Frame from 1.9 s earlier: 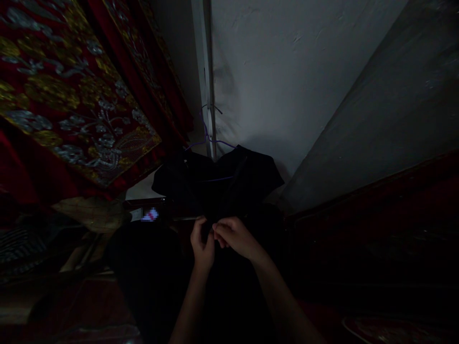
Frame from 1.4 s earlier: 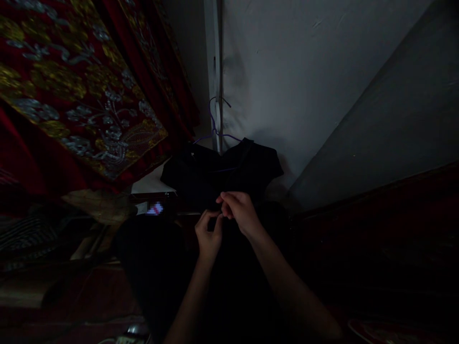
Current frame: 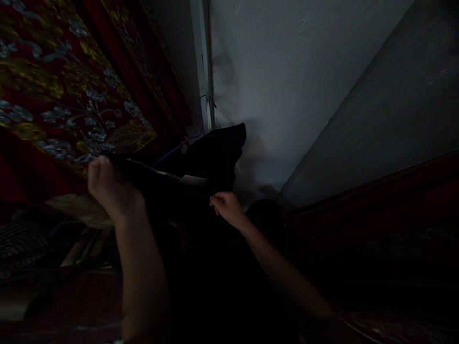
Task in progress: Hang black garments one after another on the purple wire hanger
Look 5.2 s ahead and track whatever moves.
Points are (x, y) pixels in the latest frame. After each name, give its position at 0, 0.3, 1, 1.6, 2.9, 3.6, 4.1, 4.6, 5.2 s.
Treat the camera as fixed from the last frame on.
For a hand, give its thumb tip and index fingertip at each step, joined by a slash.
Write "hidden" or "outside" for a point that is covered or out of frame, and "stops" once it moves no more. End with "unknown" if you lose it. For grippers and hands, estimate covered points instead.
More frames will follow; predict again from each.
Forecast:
black short-sleeved dress: (197, 210) (198, 230) (223, 241) (214, 234) (217, 240) (222, 225) (224, 226) (222, 222) (187, 232)
purple wire hanger: (199, 136) (199, 136) (199, 136) (199, 136) (199, 136) (209, 136) (202, 137) (200, 136) (161, 176)
left hand: (108, 160)/(117, 164) (136, 207)/(142, 208) (215, 207)/(220, 194) (188, 212)/(181, 217) (165, 190)/(164, 189) (162, 160)/(165, 155) (171, 147)/(172, 144) (171, 150)/(172, 148) (178, 142)/(189, 157)
right hand: (210, 198)/(210, 206) (206, 223)/(207, 233) (221, 198)/(217, 204) (218, 163)/(216, 168) (234, 175)/(240, 185) (261, 150)/(263, 138) unknown

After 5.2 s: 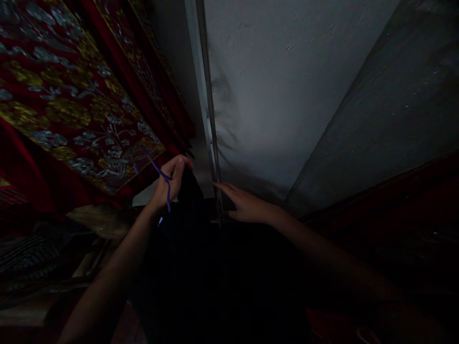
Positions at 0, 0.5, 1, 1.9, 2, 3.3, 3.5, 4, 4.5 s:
black short-sleeved dress: (192, 239) (195, 254) (216, 212) (204, 198) (203, 198) (198, 201) (203, 201) (218, 199) (216, 196)
purple wire hanger: (169, 186) (192, 189) (234, 131) (210, 126) stops
left hand: (184, 156)/(193, 169) (224, 161)/(236, 170) (142, 167)/(166, 171) (196, 215)/(191, 212) (197, 216)/(193, 212) (181, 219)/(180, 217) (178, 219)/(164, 216) (217, 223)/(217, 224) (221, 220)/(219, 223)
right hand: (222, 213)/(211, 185) (219, 212)/(225, 176) (253, 172)/(263, 136) (224, 202)/(221, 207) (219, 206)/(215, 215) (215, 218)/(216, 225) (223, 212)/(225, 220) (217, 217)/(217, 227) (219, 135)/(220, 146)

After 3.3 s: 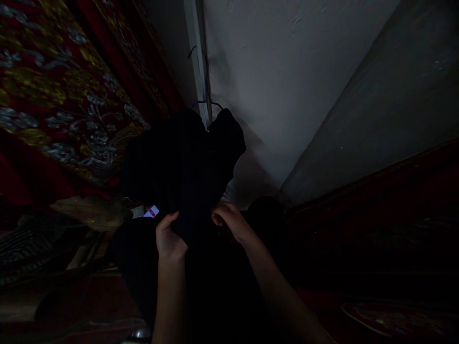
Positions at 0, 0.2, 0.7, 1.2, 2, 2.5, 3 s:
black short-sleeved dress: (195, 191) (200, 191) (216, 189) (213, 187) (215, 185) (220, 182) (218, 226)
left hand: (177, 210)/(176, 208) (174, 210)/(159, 207) (214, 213)/(214, 215) (218, 210)/(216, 213) (187, 114)/(189, 117) (154, 180)/(157, 182) (195, 187)/(198, 187)
right hand: (212, 209)/(214, 215) (220, 202)/(222, 210) (214, 207)/(214, 217) (217, 119)/(218, 132) (209, 148)/(211, 159) (207, 195)/(209, 205) (222, 195)/(224, 203)

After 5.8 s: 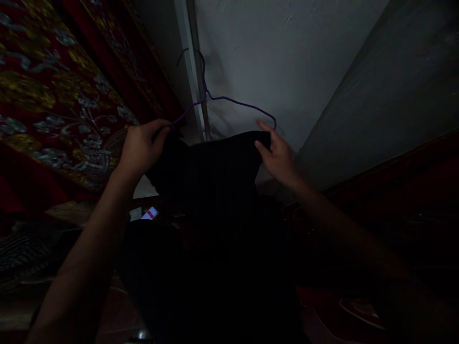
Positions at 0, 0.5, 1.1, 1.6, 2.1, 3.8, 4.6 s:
black short-sleeved dress: (219, 210) (235, 204) (231, 190) (227, 195) (231, 188) (205, 179) (225, 199)
purple wire hanger: (211, 104) (213, 101) (207, 95) (204, 102) (204, 78) (180, 59) (195, 105)
left hand: (170, 129)/(175, 127) (173, 132)/(178, 131) (175, 117)/(175, 119) (156, 118)/(152, 127) (169, 107)/(156, 79) (150, 161)/(151, 155) (197, 184)/(200, 184)
right hand: (253, 142)/(253, 126) (274, 127)/(283, 107) unknown

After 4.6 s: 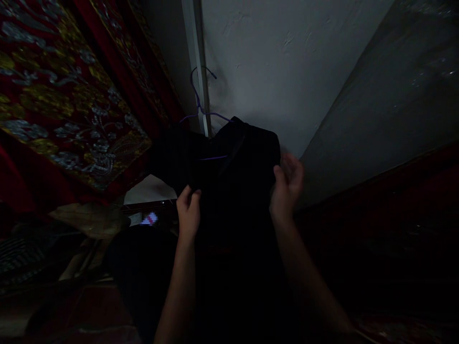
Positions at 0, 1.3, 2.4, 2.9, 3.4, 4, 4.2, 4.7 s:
black short-sleeved dress: (226, 205) (212, 197) (215, 194) (210, 193) (185, 168) (209, 197) (208, 200) (200, 190)
left hand: (199, 190)/(201, 190) (213, 213)/(212, 207) (205, 201)/(209, 194) unknown
right hand: (277, 167)/(285, 159) (216, 213)/(217, 224) (208, 140)/(205, 148) (205, 146)/(204, 155) (209, 149)/(207, 156) (207, 145)/(206, 153) (205, 159)/(206, 167) (208, 194)/(207, 204)

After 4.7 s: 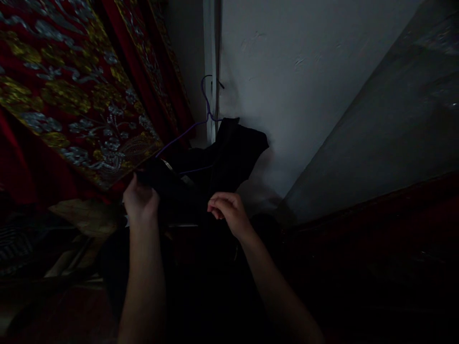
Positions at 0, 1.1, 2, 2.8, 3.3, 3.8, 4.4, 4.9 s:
black short-sleeved dress: (204, 196) (215, 238) (213, 217) (219, 204) (235, 201) (226, 204) (196, 243) (179, 243)
purple wire hanger: (207, 122) (207, 122) (207, 122) (215, 123) (215, 120) (212, 123) (176, 180) (188, 173)
right hand: (212, 201)/(211, 211) (212, 210)/(214, 213) (233, 161)/(239, 169) (262, 138)/(261, 132) unknown

